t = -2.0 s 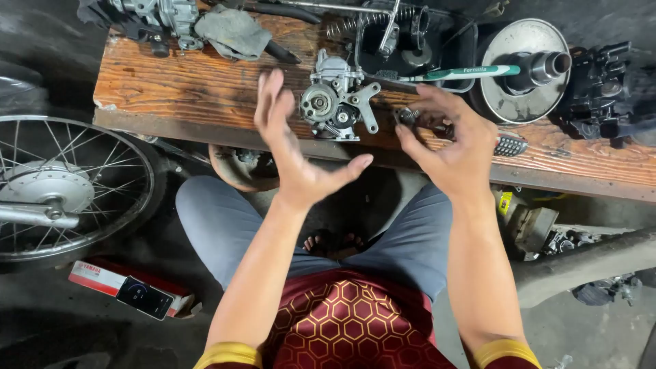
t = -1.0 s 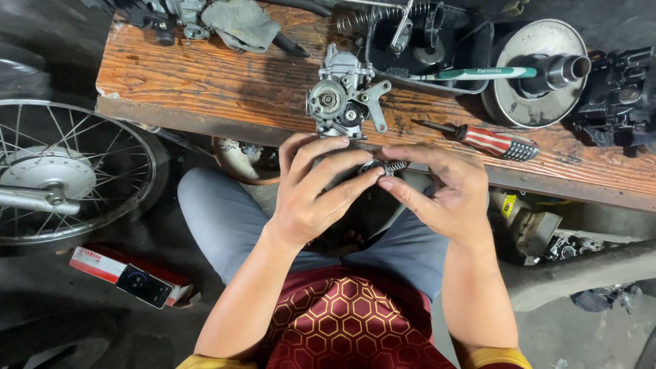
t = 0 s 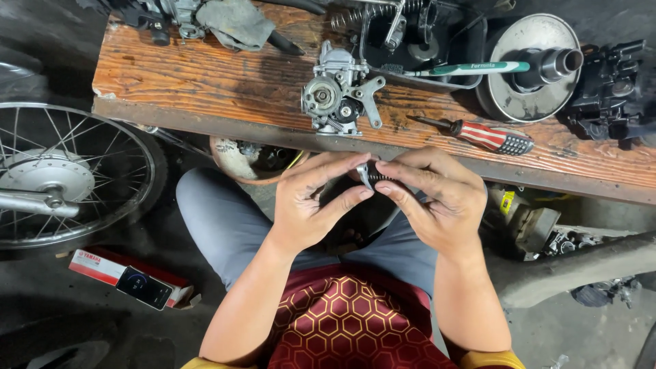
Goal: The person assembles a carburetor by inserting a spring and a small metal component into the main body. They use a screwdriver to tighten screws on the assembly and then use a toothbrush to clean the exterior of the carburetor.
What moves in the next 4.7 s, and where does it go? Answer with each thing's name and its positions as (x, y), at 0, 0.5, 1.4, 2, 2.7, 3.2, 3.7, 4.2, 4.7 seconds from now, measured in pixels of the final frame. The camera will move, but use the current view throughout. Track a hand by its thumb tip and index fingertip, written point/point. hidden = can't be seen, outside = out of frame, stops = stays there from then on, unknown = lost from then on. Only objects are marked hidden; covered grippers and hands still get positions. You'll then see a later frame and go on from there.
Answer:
small silver metal cover: (365, 175) (369, 185) (376, 179) (384, 165) (385, 172) (377, 171) (356, 166) (348, 161) (324, 153)
small coil spring: (380, 177) (384, 174) hidden hidden hidden hidden (373, 162) (366, 156) (357, 150)
left hand: (371, 190)/(369, 158) (376, 196)/(370, 165) (378, 196)/(370, 162) (373, 176)/(373, 150) (378, 170)/(387, 151) (391, 186)/(382, 154) (359, 180)/(356, 153) (348, 179)/(345, 149) (337, 171)/(322, 138)
right hand: (380, 181)/(384, 171) (388, 185)/(398, 172) (398, 171)/(383, 155) (404, 168)/(391, 146) (400, 175)/(387, 150) (393, 174)/(388, 146) (377, 169)/(384, 155) (349, 176)/(357, 167) (354, 158)/(358, 146)

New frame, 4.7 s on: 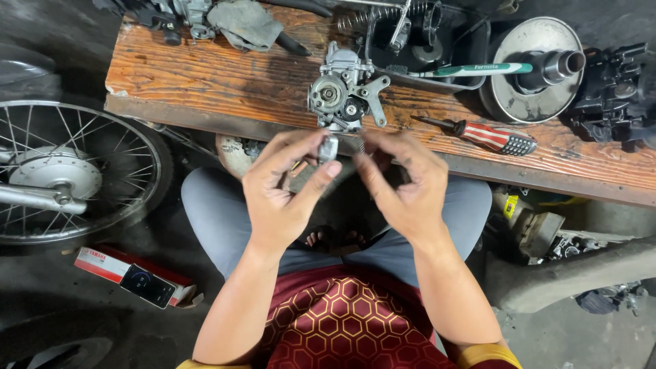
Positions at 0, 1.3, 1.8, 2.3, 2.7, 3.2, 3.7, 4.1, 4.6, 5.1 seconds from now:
small silver metal cover: (328, 149) (342, 128) (364, 120) (369, 91) (364, 96) (361, 99) (357, 101) (358, 104) (352, 104) (347, 107)
left hand: (341, 167)/(326, 134) (348, 146)/(338, 111) (361, 142)/(358, 106) (362, 112)/(361, 87) (360, 117)/(357, 90) (355, 119)/(354, 94) (354, 117)/(356, 92) (354, 119)/(357, 93) (349, 119)/(355, 77) (347, 143)/(347, 72)
right hand: (358, 155)/(362, 143) (354, 133)/(356, 129) (359, 138)/(368, 116) (362, 114)/(369, 99) (360, 117)/(365, 104) (356, 118)/(363, 109) (356, 121)/(365, 108) (374, 114)/(376, 91) (355, 116)/(363, 96) (353, 114)/(353, 95)

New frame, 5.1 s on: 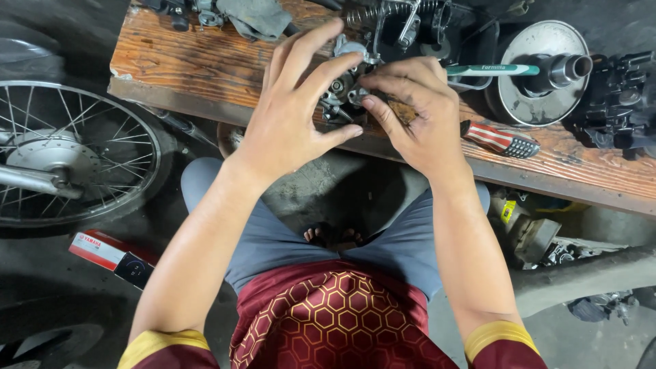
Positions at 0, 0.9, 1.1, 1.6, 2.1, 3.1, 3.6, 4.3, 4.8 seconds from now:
small silver metal cover: (358, 96) (361, 95) (360, 96) (359, 96) (359, 98) (366, 93) (367, 91) (424, 170) (410, 164)
left hand: (354, 133)/(360, 60) (360, 157)/(356, 126) (373, 166)/(352, 116) (399, 183)/(350, 107) (402, 184)/(353, 108) (355, 148)/(343, 108) (357, 103)/(350, 87) (343, 179)/(349, 169) (346, 187)/(347, 180)
right hand: (363, 103)/(364, 84) (366, 102)/(366, 81) (366, 104)/(365, 83) (364, 107)/(364, 86) (365, 106)/(363, 87) (369, 104)/(371, 84) (370, 100)/(375, 82) (424, 145)/(423, 157) (376, 153)/(355, 154)

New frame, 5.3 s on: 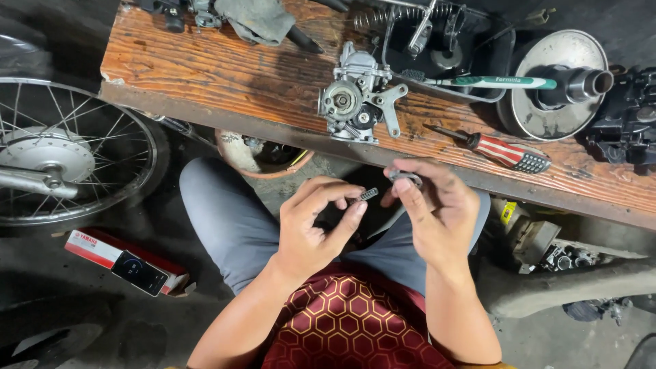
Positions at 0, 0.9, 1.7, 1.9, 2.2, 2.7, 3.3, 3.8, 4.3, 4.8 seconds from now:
small silver metal cover: (406, 179) (389, 182) (393, 183) (393, 182) (395, 179) (436, 214) (452, 228) (455, 243) (460, 261) (461, 268)
small coil spring: (368, 195) (374, 195) (378, 198) (378, 196) (376, 194) (398, 196) (395, 203) (391, 216) (406, 228) (402, 240)
left hand: (363, 200)/(362, 191) (381, 195)/(378, 186) (389, 194)/(389, 190) (390, 196)/(386, 191) (387, 194)/(385, 188) (397, 202)/(401, 190) (403, 215)/(409, 197) (398, 227)/(402, 213) (392, 231)/(406, 221) (404, 250)/(415, 236)
right hand: (399, 181)/(398, 161) (404, 190)/(401, 170) (398, 193)/(403, 175) (395, 197)/(402, 178) (401, 196)/(408, 178) (456, 188)/(435, 187) (413, 199)/(422, 195) (412, 212)/(419, 212) (415, 229)/(422, 228) (420, 239)/(426, 237)

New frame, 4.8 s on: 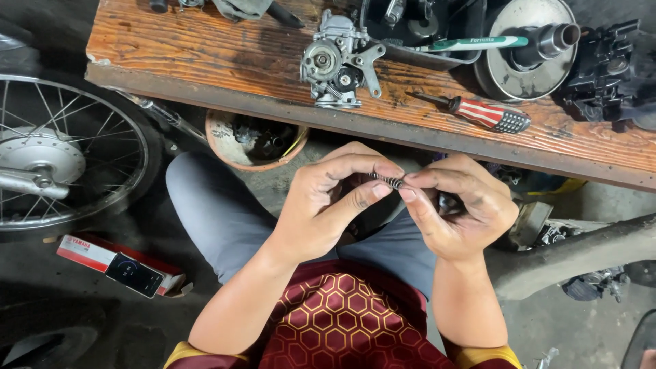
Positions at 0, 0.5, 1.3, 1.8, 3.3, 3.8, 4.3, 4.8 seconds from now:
small silver metal cover: (447, 203) (451, 191) (463, 166) hidden hidden hidden hidden (458, 188)
small coil spring: (386, 180) (382, 174) (388, 144) (390, 153) (401, 180) hidden hidden hidden
left hand: (389, 188)/(398, 173) (389, 191)/(396, 167) (398, 162)/(398, 121) (397, 171)/(404, 132) (384, 188)/(389, 179) (401, 194)/(408, 188) (401, 211)/(410, 204) (390, 186)/(386, 174)
right hand: (404, 178)/(411, 178) (405, 181)/(418, 173) (407, 148)/(423, 140) (412, 160)/(426, 152) (400, 174)/(415, 169) (398, 201)/(426, 187) (402, 208)/(426, 200) (416, 185)/(430, 153)

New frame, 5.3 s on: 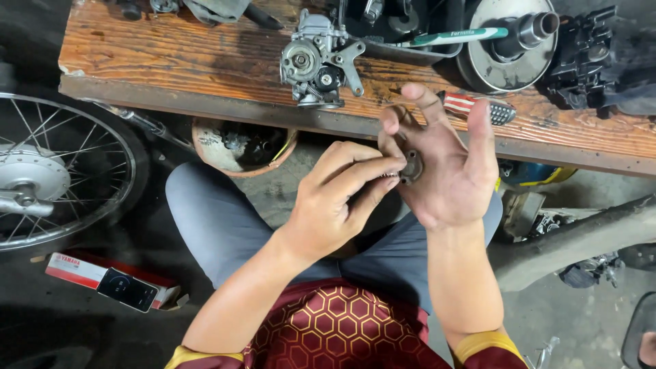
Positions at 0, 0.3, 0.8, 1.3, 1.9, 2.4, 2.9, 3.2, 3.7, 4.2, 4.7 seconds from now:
small silver metal cover: (411, 167) (407, 161) (387, 146) (398, 153) (401, 161) (378, 152) (368, 152) (367, 149) (354, 150) (349, 155) (344, 137)
small coil spring: (391, 174) (376, 164) (354, 147) (365, 153) (381, 161) hidden hidden hidden hidden hidden hidden
left hand: (394, 179)/(399, 163) (398, 182)/(406, 170) (367, 157)/(362, 137) (387, 159)/(380, 146) (383, 170)/(386, 147) (361, 166)/(364, 135) (355, 167)/(355, 140) (355, 168)/(357, 135) (347, 167)/(350, 128) (345, 169)/(343, 129) (338, 150)/(337, 120)
right hand: (484, 107)/(409, 92) (469, 121)/(409, 95) (409, 139)/(402, 98) (409, 165)/(401, 137) (399, 182)/(401, 148) (368, 174)/(416, 129) (354, 173)/(387, 134) (348, 169)/(378, 150) (367, 170)/(370, 150) (345, 166)/(356, 150) (344, 157)/(356, 131)

